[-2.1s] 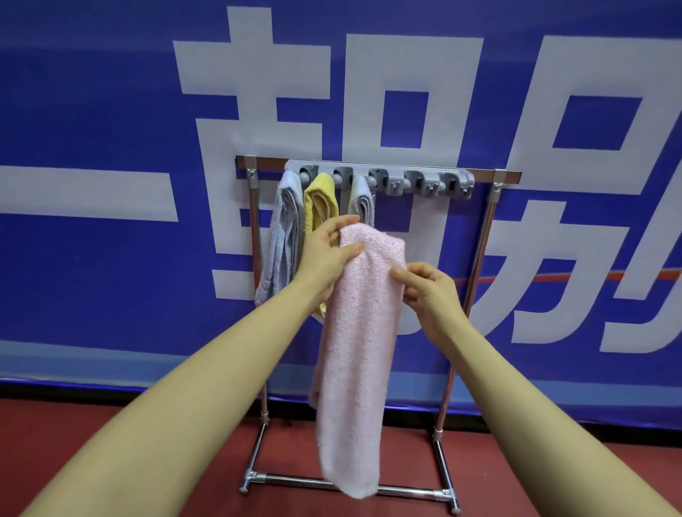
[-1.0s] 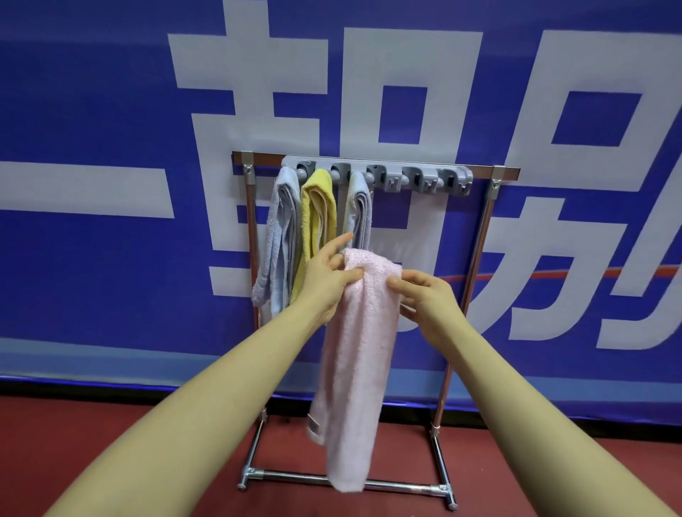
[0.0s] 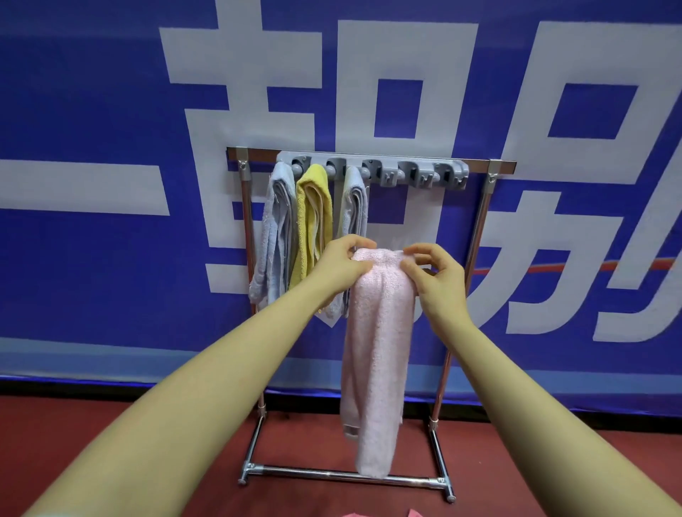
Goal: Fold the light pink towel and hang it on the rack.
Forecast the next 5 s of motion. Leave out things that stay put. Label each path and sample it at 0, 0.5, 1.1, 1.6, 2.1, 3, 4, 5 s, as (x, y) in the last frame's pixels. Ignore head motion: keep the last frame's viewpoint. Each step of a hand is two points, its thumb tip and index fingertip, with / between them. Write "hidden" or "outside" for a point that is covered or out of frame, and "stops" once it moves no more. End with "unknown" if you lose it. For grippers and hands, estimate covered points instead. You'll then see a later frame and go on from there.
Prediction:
light pink towel: (377, 352) (365, 336) (371, 333) (379, 332) (380, 325) (384, 332) (373, 249) (376, 254)
left hand: (370, 266)/(377, 246) (355, 247)/(368, 231) (373, 234)/(370, 221) (386, 239)/(375, 218) (391, 243)/(391, 215) (397, 239)/(404, 247) (387, 164)/(386, 169) (382, 166)/(385, 169)
right hand: (403, 260)/(403, 251) (389, 268)/(396, 235) (399, 262)/(400, 249) (417, 245)/(411, 240) (403, 252)/(402, 257) (422, 241)/(418, 251) (410, 169)/(407, 168) (394, 187)/(391, 186)

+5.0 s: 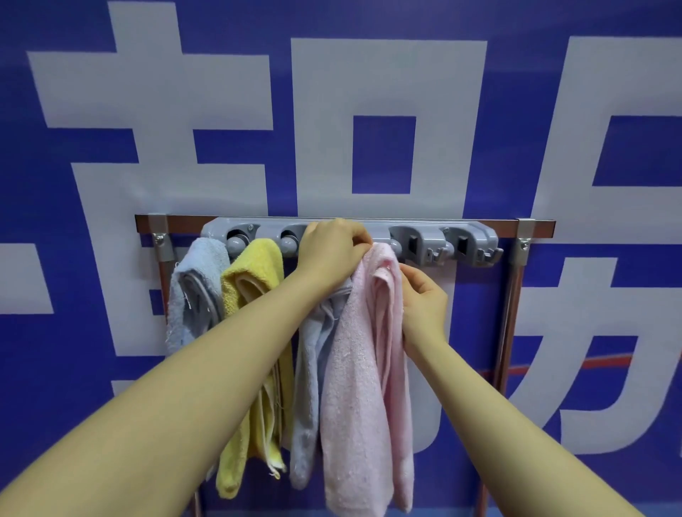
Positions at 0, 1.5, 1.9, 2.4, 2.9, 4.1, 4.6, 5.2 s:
light pink towel: (367, 384) (366, 382) (380, 374) (418, 391) (390, 376) (391, 396) (372, 375) (385, 383)
left hand: (368, 236)/(373, 239) (337, 285)/(325, 272) (349, 363)/(345, 330) (391, 369)/(373, 334) (372, 383)/(358, 347) (364, 266)/(366, 264) (363, 295)/(365, 269) (364, 291)/(367, 260)
right hand: (389, 267)/(384, 266) (403, 275)/(397, 269) (381, 309)/(395, 288) (432, 330)/(425, 326) (405, 338)/(399, 349) (404, 268)/(396, 250) (388, 255)/(370, 238) (381, 268)/(380, 235)

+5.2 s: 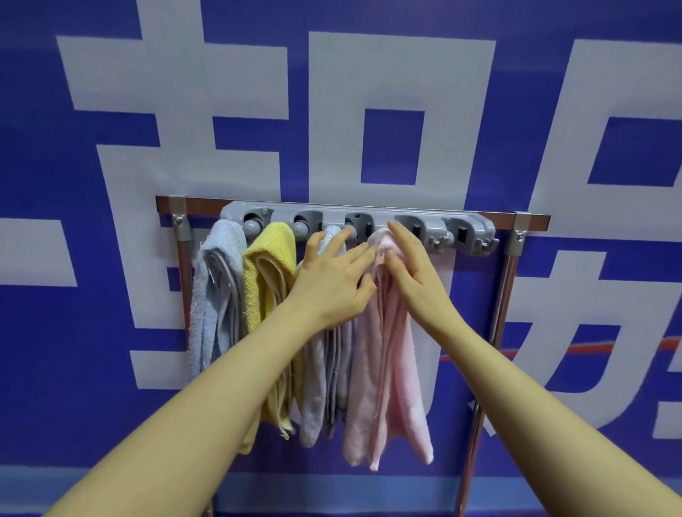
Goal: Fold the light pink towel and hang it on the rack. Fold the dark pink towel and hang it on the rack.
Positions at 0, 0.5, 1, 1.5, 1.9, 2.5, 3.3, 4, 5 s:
light pink towel: (386, 357) (390, 333) (392, 332) (389, 334) (379, 319) (383, 336) stops
left hand: (371, 274)/(374, 246) (371, 359)/(367, 320) (379, 346)/(365, 342) (371, 382)/(369, 368) (345, 458)/(347, 412) outside outside outside outside
right hand: (386, 253)/(387, 224) (409, 323)/(403, 329) (404, 356)/(396, 349) (388, 392)/(385, 380) (372, 444)/(364, 402) outside outside outside outside

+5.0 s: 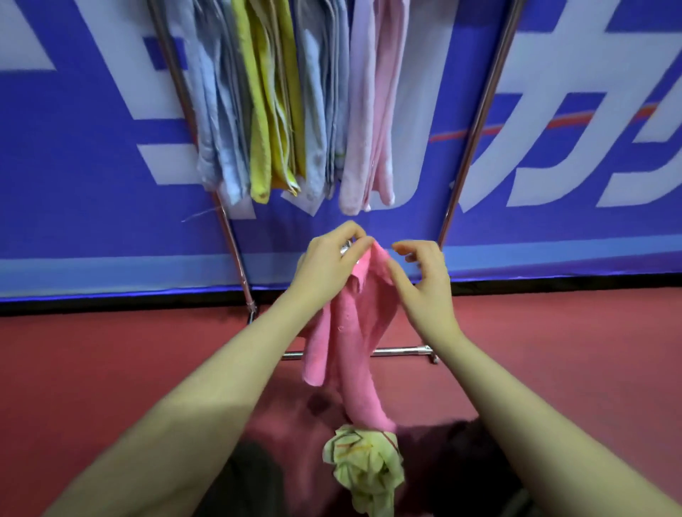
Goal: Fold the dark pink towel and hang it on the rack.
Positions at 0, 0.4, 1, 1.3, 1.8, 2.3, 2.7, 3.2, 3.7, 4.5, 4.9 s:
dark pink towel: (354, 330) (321, 336) (371, 339) (388, 334) (396, 320) (396, 285) (361, 309) (332, 313) (370, 293) (375, 310) (342, 294)
left hand: (373, 237)/(363, 247) (361, 181)/(349, 201) (373, 205)/(354, 195) (396, 186)/(364, 159) (421, 171)/(411, 170) (346, 212)/(352, 221) (343, 166)/(348, 172) (366, 151)/(369, 157) (354, 193)/(351, 195) (359, 186)/(372, 171) (311, 151)/(319, 141)
right hand: (386, 257)/(391, 253) (348, 237)/(358, 233) (375, 148)/(369, 159) (408, 135)/(399, 142) (431, 137)/(420, 141) (479, 110)/(464, 120) (450, 161)/(442, 159) (365, 179)/(374, 175) (426, 135)/(421, 146) (430, 161)/(427, 172) (418, 186)/(410, 190)

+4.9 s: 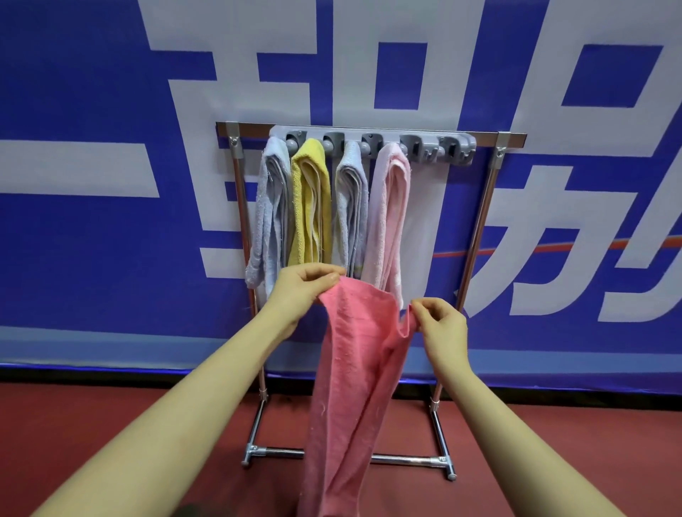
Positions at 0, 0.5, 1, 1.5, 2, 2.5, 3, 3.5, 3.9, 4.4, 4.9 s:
dark pink towel: (352, 389) (370, 414) (387, 401) (360, 399) (368, 394) (384, 379) (386, 378) (374, 383) (371, 379) (370, 392) (378, 392)
left hand: (336, 279)/(343, 271) (351, 299)/(351, 295) (378, 292)/(379, 286) (382, 287)/(380, 277) (385, 283)/(383, 286) (371, 306)/(372, 301) (346, 292)/(331, 304) (341, 270)/(339, 268) (341, 253)/(344, 250) (338, 268)/(344, 244) (338, 292)/(370, 282)
right hand: (415, 305)/(409, 307) (415, 306)/(413, 304) (403, 290)/(397, 289) (391, 292)/(396, 278) (397, 276)/(399, 263) (418, 257)/(410, 252) (437, 261)/(428, 255) (434, 259)/(427, 251) (443, 253)/(441, 251) (439, 261)/(437, 258) (436, 267)/(433, 265)

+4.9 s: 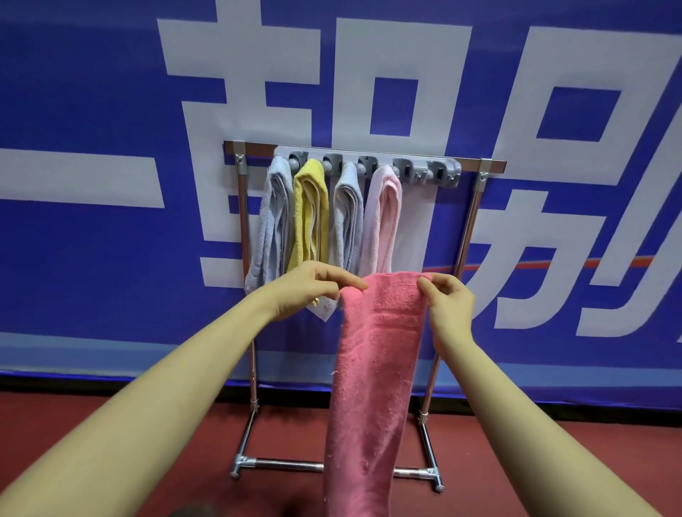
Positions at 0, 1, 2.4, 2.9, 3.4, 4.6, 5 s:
dark pink towel: (371, 389) (371, 385) (378, 374) (364, 361) (382, 367) (360, 348) (372, 368)
left hand: (336, 297)/(365, 288) (392, 274)/(393, 270) (383, 256)/(374, 255) (368, 260)/(363, 254) (369, 287)/(369, 285) (329, 220)/(329, 219) (351, 271)/(357, 278)
right hand: (423, 278)/(421, 275) (384, 282)/(385, 275) (407, 260)/(406, 251) (407, 242)/(404, 234) (423, 244)/(422, 237) (373, 290)/(381, 280) (389, 270)/(397, 271)

